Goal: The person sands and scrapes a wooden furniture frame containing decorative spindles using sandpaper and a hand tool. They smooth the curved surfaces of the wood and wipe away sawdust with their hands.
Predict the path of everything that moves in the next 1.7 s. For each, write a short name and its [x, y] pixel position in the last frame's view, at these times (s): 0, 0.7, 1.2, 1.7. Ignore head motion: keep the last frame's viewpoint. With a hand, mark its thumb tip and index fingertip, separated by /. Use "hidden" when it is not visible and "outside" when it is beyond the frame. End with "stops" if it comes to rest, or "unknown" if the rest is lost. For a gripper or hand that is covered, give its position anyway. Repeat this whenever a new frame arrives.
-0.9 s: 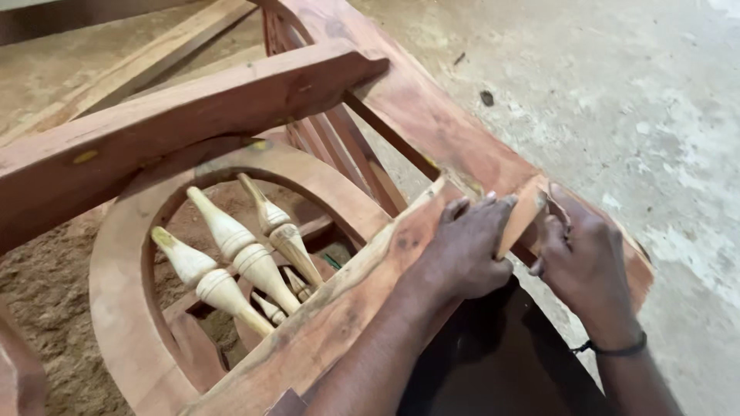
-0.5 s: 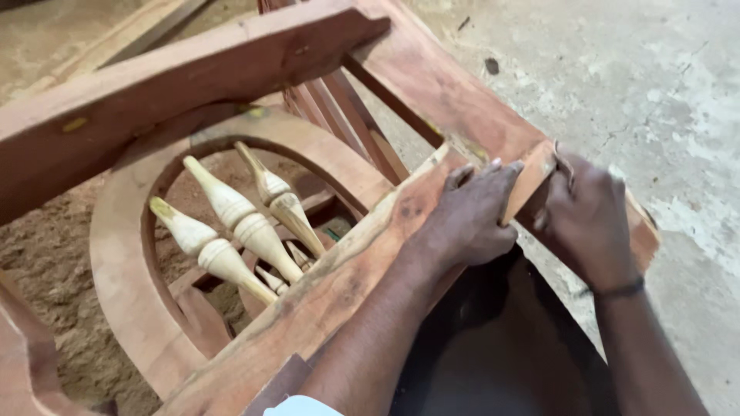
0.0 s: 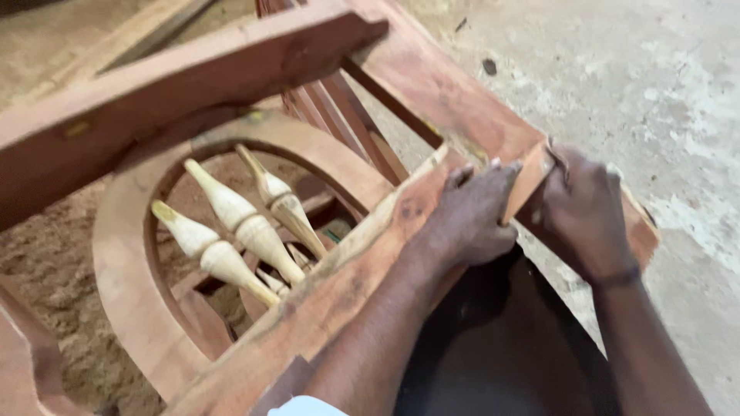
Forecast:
small piece of sandpaper: [557, 159] [556, 164] [545, 169] [537, 168]
left hand: [505, 228]/[515, 163] [497, 237]/[511, 174] [491, 240]/[501, 177] [486, 246]/[498, 176]
right hand: [556, 165]/[546, 151] [550, 180]/[543, 175] [541, 183]/[538, 168] [537, 188]/[538, 157]

